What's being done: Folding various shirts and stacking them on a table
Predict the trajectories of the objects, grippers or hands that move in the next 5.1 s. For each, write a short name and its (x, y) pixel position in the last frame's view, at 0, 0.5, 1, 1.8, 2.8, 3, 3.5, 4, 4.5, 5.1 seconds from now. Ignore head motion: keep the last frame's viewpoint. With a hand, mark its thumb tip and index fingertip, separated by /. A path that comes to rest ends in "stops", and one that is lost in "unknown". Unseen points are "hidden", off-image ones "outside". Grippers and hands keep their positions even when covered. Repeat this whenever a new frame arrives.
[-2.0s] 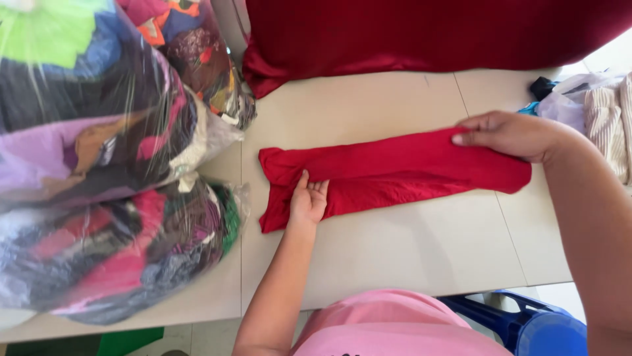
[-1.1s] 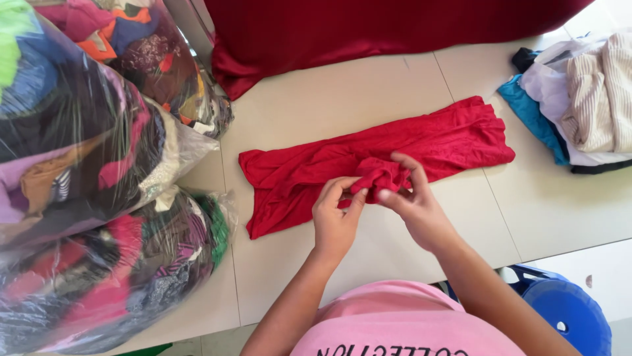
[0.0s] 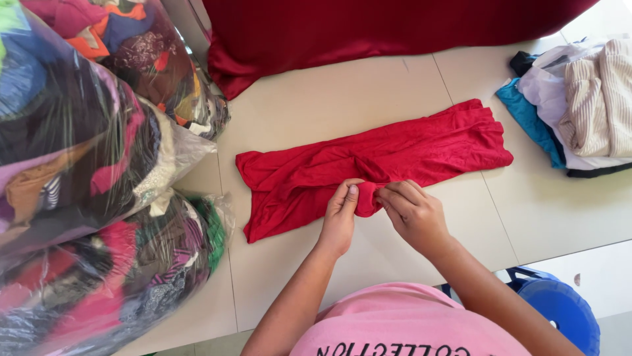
red long-sleeved shirt: (371, 166) (373, 163) (370, 162) (370, 157) (375, 161) (373, 158) (369, 158) (370, 161) (375, 162) (387, 211)
left hand: (355, 185)/(366, 179) (347, 177)/(350, 170) (351, 181)/(355, 180) (369, 190)/(369, 166) (285, 185)/(296, 173) (278, 184)/(292, 172) (291, 188)/(293, 176) (274, 192)/(290, 176) (341, 182)/(339, 156) (343, 232)/(337, 203)
right hand: (381, 195)/(379, 196) (397, 187)/(398, 189) (391, 183)/(394, 179) (372, 216)/(383, 208) (518, 98)/(532, 90) (519, 101)/(540, 95) (467, 108)/(475, 117) (514, 97)/(524, 97) (469, 134)/(477, 114) (489, 201)/(502, 180)

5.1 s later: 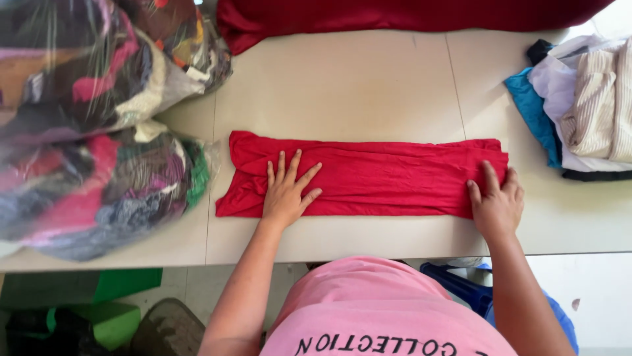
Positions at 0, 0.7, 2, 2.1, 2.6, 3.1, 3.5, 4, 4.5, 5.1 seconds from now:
red long-sleeved shirt: (367, 179) (391, 199) (336, 170) (337, 166) (357, 178) (451, 197) (470, 187) (519, 182) outside outside
left hand: (320, 191)/(319, 163) (334, 186)/(327, 160) (291, 207)/(303, 180) (291, 203)/(304, 178) (299, 193)/(306, 178) (387, 135)/(384, 119) (456, 245)/(470, 249) (494, 224)/(505, 225) (555, 102)/(559, 119) (584, 75)/(564, 70)
right hand: (472, 183)/(488, 163) (533, 236)/(522, 211) (409, 229)/(401, 203) (412, 229)/(405, 201) (421, 208)/(416, 194) (533, 198)/(521, 194) (526, 213)/(529, 198) (591, 200)/(596, 178) outside outside

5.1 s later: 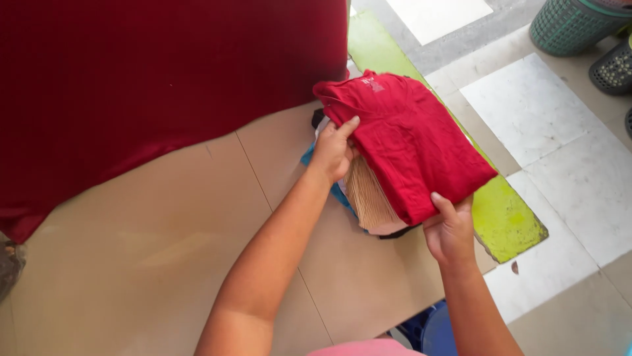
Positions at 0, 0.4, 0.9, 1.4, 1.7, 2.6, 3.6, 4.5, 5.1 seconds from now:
left hand: (359, 117)/(352, 111) (304, 184)/(299, 168) (167, 355)/(165, 329) outside outside outside outside outside outside
right hand: (432, 189)/(457, 170) (405, 245)/(416, 232) (291, 304)/(280, 271) outside outside outside outside outside outside

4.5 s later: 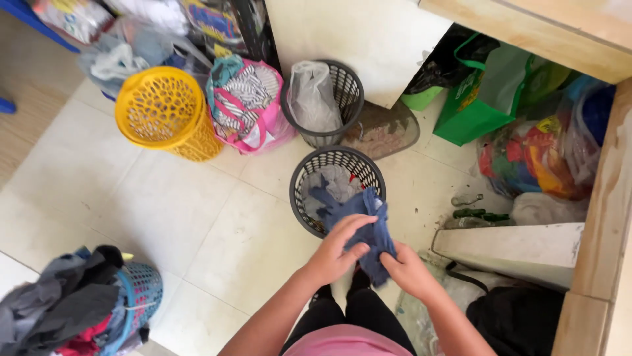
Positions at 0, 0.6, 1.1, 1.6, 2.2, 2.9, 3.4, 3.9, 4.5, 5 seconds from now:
navy blue long-sleeved shirt: (365, 229) (504, 259) outside outside outside outside outside outside outside outside
left hand: (369, 249)/(376, 225) (521, 222)/(523, 214) (602, 213)/outside outside outside unknown
right hand: (383, 258)/(377, 258) outside/(605, 281) unknown

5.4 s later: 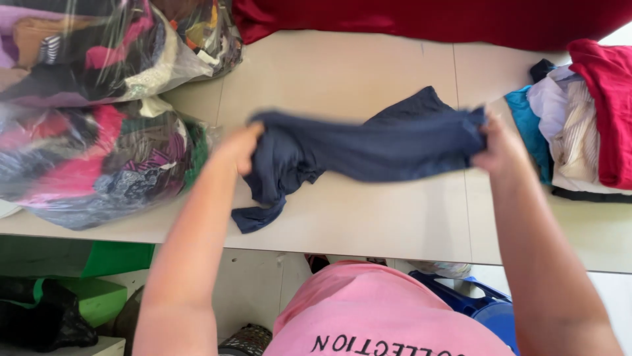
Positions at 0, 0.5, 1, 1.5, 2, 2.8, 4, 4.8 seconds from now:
navy blue long-sleeved shirt: (365, 148) (369, 46) (380, 161) (387, 161) (373, 177) (382, 173) (388, 172) (382, 170)
left hand: (261, 127)/(269, 134) (168, 96)/(165, 58) (308, 218)/(307, 210) (277, 214)/(277, 194) (258, 145)/(261, 133) (293, 113)/(288, 114) (292, 138)/(290, 127) (282, 166)/(277, 162)

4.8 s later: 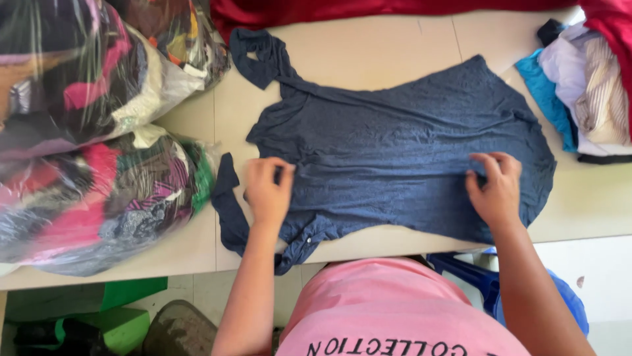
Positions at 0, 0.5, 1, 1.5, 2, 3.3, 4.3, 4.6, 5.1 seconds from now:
navy blue long-sleeved shirt: (395, 158) (392, 166) (381, 175) (384, 170) (386, 175) (390, 194) (377, 195) (382, 188) (396, 181)
left hand: (290, 171)/(283, 168) (328, 245)/(333, 234) (309, 129)/(310, 119) (303, 105)/(293, 94) (286, 92)/(281, 81) (297, 186)/(296, 177) (303, 194)/(306, 190) (293, 191)/(283, 172) (322, 167)/(319, 157)
right hand: (468, 175)/(471, 158) (417, 239)/(407, 232) (443, 97)/(436, 81) (467, 71)/(469, 54) (491, 59)/(498, 55) (469, 151)/(460, 144) (255, 67)/(255, 56) (370, 85)/(353, 69) (514, 123)/(521, 96)

